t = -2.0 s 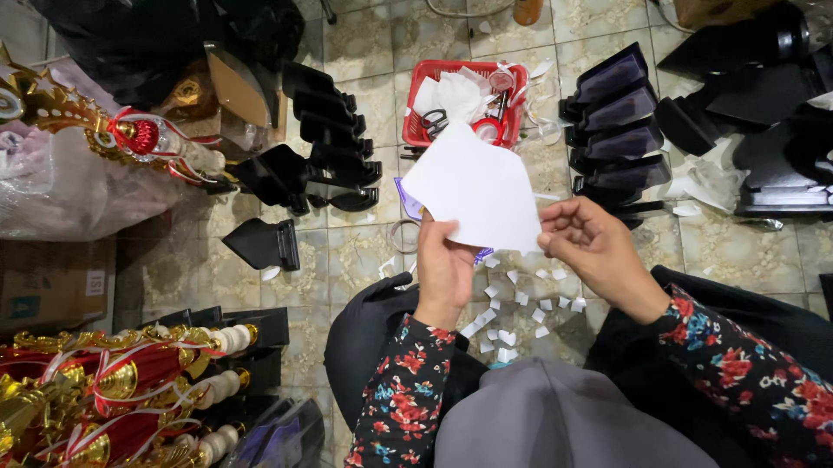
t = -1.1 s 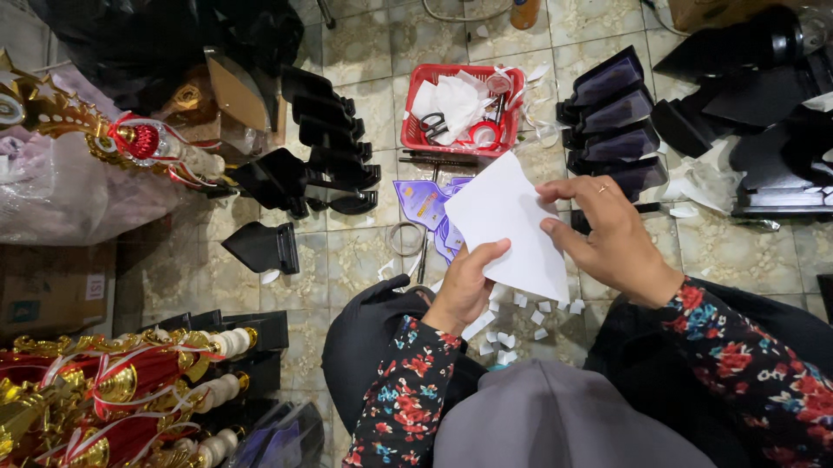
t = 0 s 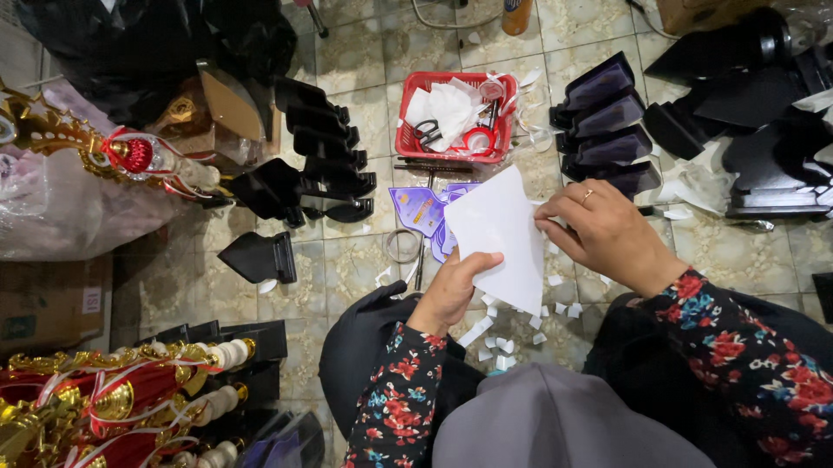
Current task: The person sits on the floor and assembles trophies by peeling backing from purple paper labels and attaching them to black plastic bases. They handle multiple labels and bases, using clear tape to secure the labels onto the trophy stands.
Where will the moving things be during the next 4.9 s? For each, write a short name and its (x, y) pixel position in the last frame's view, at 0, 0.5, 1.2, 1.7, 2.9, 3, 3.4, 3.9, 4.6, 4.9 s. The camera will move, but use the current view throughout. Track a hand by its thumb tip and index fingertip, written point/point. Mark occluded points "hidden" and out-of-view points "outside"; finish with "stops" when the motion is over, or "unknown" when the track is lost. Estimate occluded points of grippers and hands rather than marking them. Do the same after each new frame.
purple paper label with white back: (501, 237) (500, 244) (505, 245) (502, 240) (511, 239) (515, 239) (532, 185) (540, 186) (543, 197) (543, 175)
black pointed trophy plaque base: (260, 257) (260, 257) (260, 257) (260, 257) (260, 257) (260, 257) (260, 257) (252, 258) (268, 254) (298, 250)
left hand: (499, 257)/(499, 234) (494, 261)/(494, 237) (496, 269)/(494, 234) (490, 259)/(491, 229) (517, 260)/(515, 250) (517, 258)/(522, 245) (317, 257)/(265, 223) (251, 275)/(212, 265) (244, 261)/(247, 269) (217, 252)/(223, 266)
right hand: (539, 218)/(545, 216) (540, 228)/(551, 228) (546, 231)/(554, 228) (549, 240)/(540, 228) (559, 223)/(551, 207) (560, 219)/(556, 213) (581, 179)/(584, 171) (582, 182)/(586, 175) (585, 194)/(585, 189) (588, 178)/(590, 173)

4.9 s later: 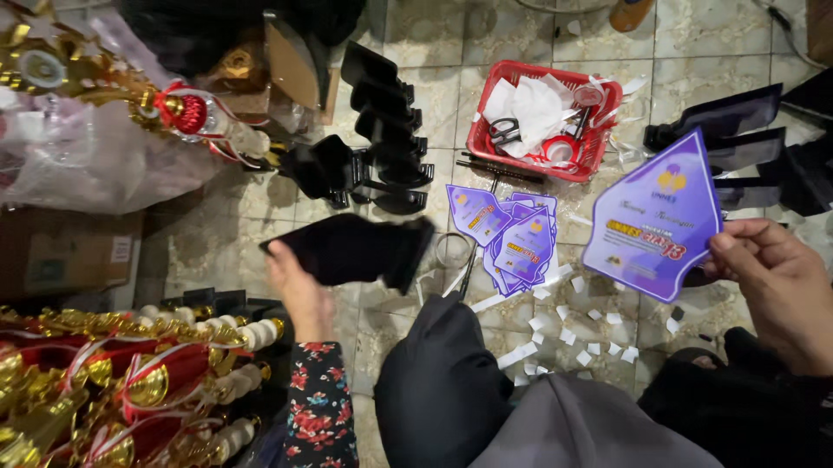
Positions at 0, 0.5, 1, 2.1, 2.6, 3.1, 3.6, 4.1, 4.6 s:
purple paper label with white back: (657, 221) (763, 191) (643, 310) (668, 247) (673, 241) (667, 246) (672, 250) (671, 252) (665, 254)
black pointed trophy plaque base: (354, 252) (538, 331) (582, 319) (632, 268) stops
left hand: (272, 247)/(269, 254) (415, 196)/(476, 240) (563, 159)/(603, 207) (592, 287)/(611, 253) (594, 289)/(618, 264) (592, 290)/(610, 259) (593, 291)/(609, 256) (597, 300)/(609, 263) (604, 303)/(612, 262)
right hand: (720, 239)/(721, 232) (758, 247)/(719, 233) (671, 323)/(649, 326) (753, 262)/(741, 268) (755, 256)/(750, 264) (748, 258)/(748, 267) (753, 262)/(755, 273) (748, 262)/(751, 272) (742, 262)/(748, 273)

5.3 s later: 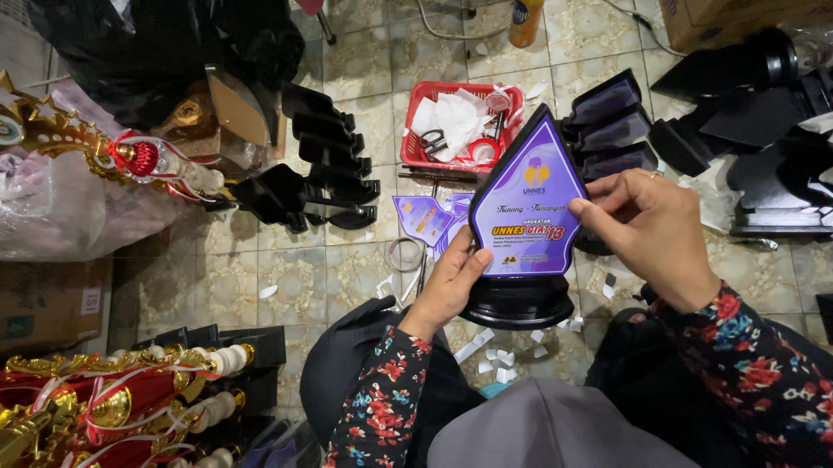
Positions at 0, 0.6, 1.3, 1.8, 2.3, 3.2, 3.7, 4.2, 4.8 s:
purple paper label with white back: (530, 205) (557, 241) (509, 203) (486, 178) (469, 186) (502, 179) (554, 279) hidden hidden
black pointed trophy plaque base: (525, 229) (549, 263) (511, 226) (492, 202) (474, 211) (509, 208) (549, 284) (539, 199) (540, 191)
left hand: (487, 252)/(495, 220) (511, 272)/(523, 250) (477, 238)/(484, 220) (460, 214)/(464, 200) (453, 221)/(450, 209) (500, 212)/(481, 196) (485, 252)/(478, 222) (460, 250)/(454, 224) (453, 251)/(446, 228)
right hand: (573, 205)/(600, 221) (570, 176)/(578, 218) (520, 184)/(529, 195) (501, 226)/(498, 212) (509, 229)/(516, 219) (615, 159)/(596, 154) (542, 259)/(534, 241) (550, 199)/(537, 187) (551, 181)/(539, 170)

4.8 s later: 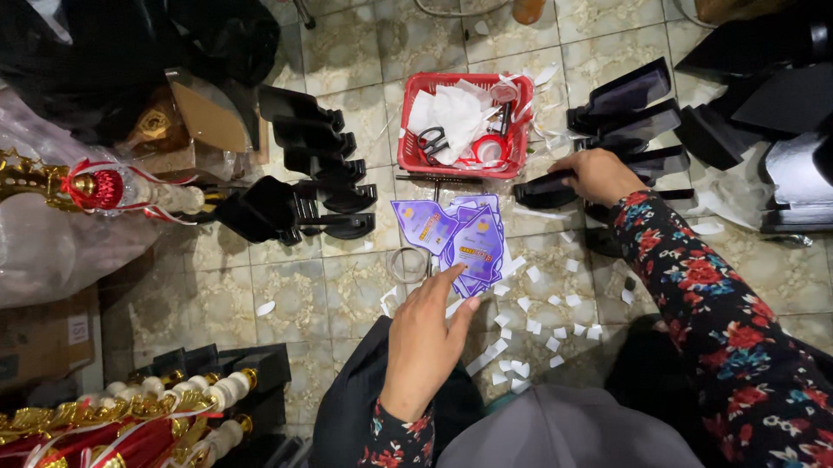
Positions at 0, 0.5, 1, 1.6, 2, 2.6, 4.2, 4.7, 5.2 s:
black pointed trophy plaque base: (553, 190) (551, 171) stops
purple paper label with white back: (424, 225) (424, 225) (424, 225) (424, 227) (417, 230) (498, 291) (345, 286) (338, 282) (465, 257)
roll of white tape: (410, 264) (410, 264) (410, 264) (410, 264) (410, 264) (410, 264) (413, 260) (480, 258) (586, 263)
left hand: (473, 299)/(461, 267) (476, 301)/(464, 268) (481, 309)/(468, 275) (467, 319)/(456, 291) (468, 305)/(461, 282) (494, 324)/(484, 328) (341, 317)/(338, 309) (376, 297)/(354, 284) (467, 277)/(510, 271)
right hand: (567, 182)/(553, 169) (565, 162)/(548, 153) (497, 234)/(483, 203) (441, 248)/(458, 217) (451, 242)/(452, 240) (513, 359)/(519, 372) (418, 269)/(397, 280) (489, 248)/(485, 239) (651, 283)/(627, 250)

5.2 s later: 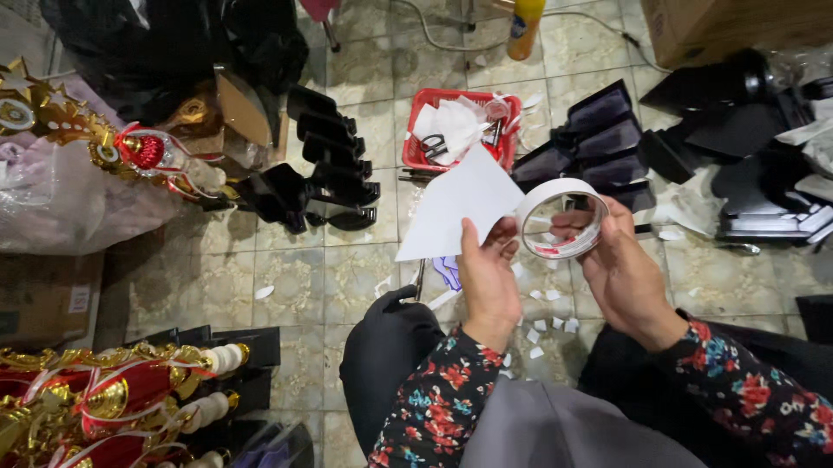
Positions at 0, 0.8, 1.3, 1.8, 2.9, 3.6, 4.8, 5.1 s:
purple paper label with white back: (461, 204) (491, 190) (484, 206) (457, 196) (461, 205) (513, 224) (447, 239) (517, 164)
roll of white tape: (561, 218) (547, 268) (550, 261) (524, 255) (567, 248) (579, 282) (614, 250) (623, 241)
left hand: (462, 216)/(497, 215) (501, 203)/(523, 224) (490, 217)/(508, 221) (462, 208)/(477, 224) (503, 223)/(475, 209) (554, 245)/(521, 220) (521, 236)/(507, 213) (507, 232)/(505, 224)
right hand: (608, 219)/(591, 198) (569, 260)/(563, 233) (569, 264)/(557, 230) (574, 266)/(572, 243) (593, 232)/(595, 228) (576, 224)/(585, 186) (607, 200)/(594, 173) (611, 217)/(622, 136)

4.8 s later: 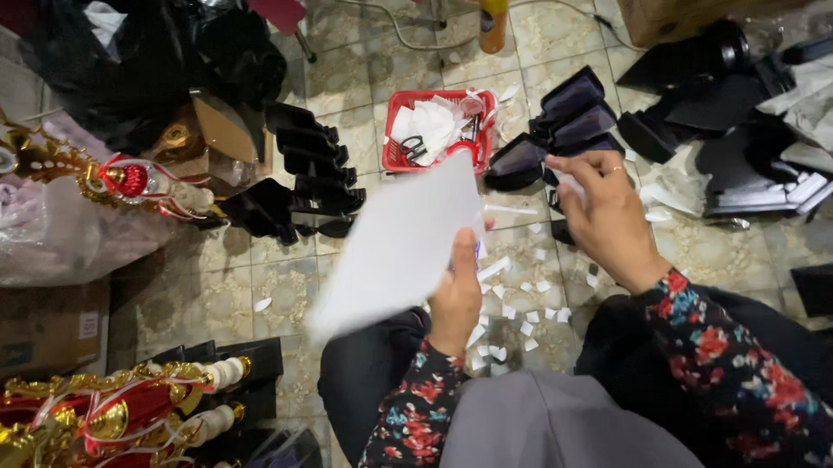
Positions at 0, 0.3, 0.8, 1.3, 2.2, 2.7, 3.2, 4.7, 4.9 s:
purple paper label with white back: (406, 244) (469, 164) (502, 177) (505, 190) (386, 178) (482, 194) (509, 205) (499, 231) (502, 200)
roll of white tape: (576, 240) (585, 230) (565, 256) (563, 274) (534, 246) (563, 248) (559, 251) (617, 243) (592, 235)
left hand: (478, 236)/(465, 213) (465, 232)/(465, 224) (471, 226)/(478, 226) (543, 252)/(515, 231) (424, 224)/(419, 204) (515, 236)/(498, 234) (528, 258)/(510, 230) (490, 314)/(494, 250) (523, 296)/(503, 233)
right hand: (566, 190)/(550, 165) (567, 208)/(570, 126) (532, 236)/(568, 129) (522, 252)/(520, 238) (533, 216)/(514, 199) (541, 211)/(538, 167) (537, 204)/(555, 224) (589, 202)/(596, 217) (590, 172)/(598, 190)

